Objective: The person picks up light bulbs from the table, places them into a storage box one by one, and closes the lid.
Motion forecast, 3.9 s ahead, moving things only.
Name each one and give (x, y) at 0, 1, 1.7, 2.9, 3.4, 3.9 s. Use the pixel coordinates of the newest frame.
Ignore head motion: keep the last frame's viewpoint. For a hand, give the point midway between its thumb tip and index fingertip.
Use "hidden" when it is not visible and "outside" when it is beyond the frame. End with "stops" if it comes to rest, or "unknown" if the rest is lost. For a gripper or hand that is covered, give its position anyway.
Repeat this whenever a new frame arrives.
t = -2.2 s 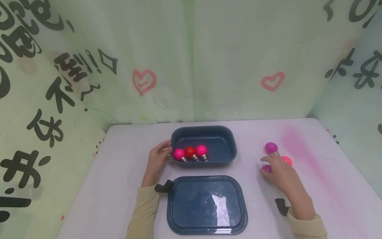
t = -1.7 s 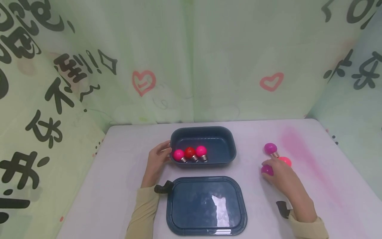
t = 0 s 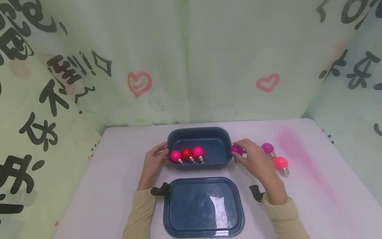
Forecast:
purple light bulb: (238, 150) (218, 146) (211, 149) (210, 153) stops
right hand: (237, 150) (218, 145) (212, 147) (217, 144) (227, 141) (237, 142)

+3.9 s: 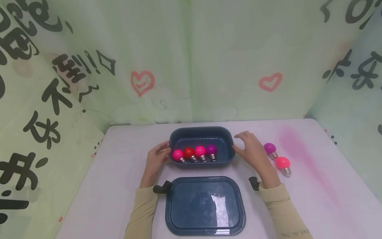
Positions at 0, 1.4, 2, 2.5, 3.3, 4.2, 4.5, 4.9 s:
purple light bulb: (270, 150) (270, 150) (267, 150) (263, 147) (246, 141) (226, 136) (219, 135) (217, 136)
right hand: (239, 141) (267, 145) (268, 149) (265, 146) (247, 140) (227, 135) (221, 134) (219, 135)

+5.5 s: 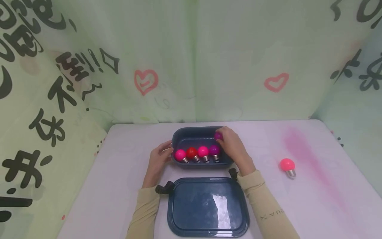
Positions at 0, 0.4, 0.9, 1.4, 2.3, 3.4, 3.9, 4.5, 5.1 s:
right hand: (221, 136) (222, 136) (221, 138) (222, 139) (234, 140) (261, 148) (271, 152) (281, 157) (288, 161)

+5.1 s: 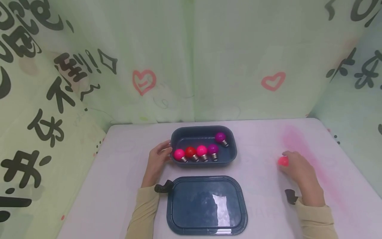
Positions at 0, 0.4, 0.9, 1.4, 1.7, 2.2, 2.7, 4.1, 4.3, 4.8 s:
coral pink light bulb: (284, 161) (281, 158) (270, 152) (257, 145) (251, 141) (239, 136) (228, 133) (204, 135) stops
right hand: (286, 159) (283, 157) (272, 151) (258, 145) (252, 142) (241, 136) (230, 134) (209, 134) stops

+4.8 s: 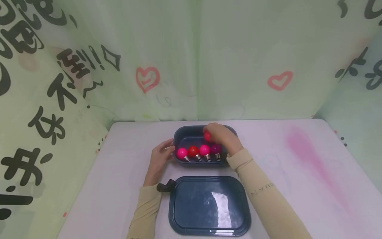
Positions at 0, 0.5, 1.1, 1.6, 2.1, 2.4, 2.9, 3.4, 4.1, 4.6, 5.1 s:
left hand: (180, 143) (180, 144) (179, 143) (178, 145) (175, 150) (175, 155) (176, 167) (175, 174) (176, 185) (176, 188) (177, 187)
right hand: (212, 134) (212, 137) (209, 138) (212, 138) (221, 143) (227, 147) (244, 162) (249, 174) (247, 185) (246, 189) (246, 191)

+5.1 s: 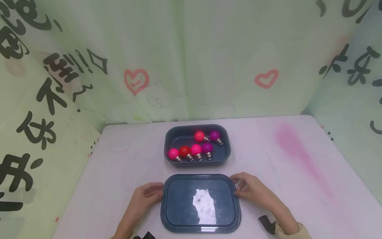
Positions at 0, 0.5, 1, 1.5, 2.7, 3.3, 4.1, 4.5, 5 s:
dark blue storage box lid: (201, 203) (201, 203) (200, 202) (201, 199) (202, 194) (201, 186) (200, 175) stops
left hand: (170, 186) (170, 186) (169, 185) (169, 184) (170, 181) (168, 178) (169, 181) (169, 178) (168, 175)
right hand: (236, 185) (236, 185) (236, 185) (237, 183) (241, 182) (241, 179) (240, 178) (242, 176) (242, 173)

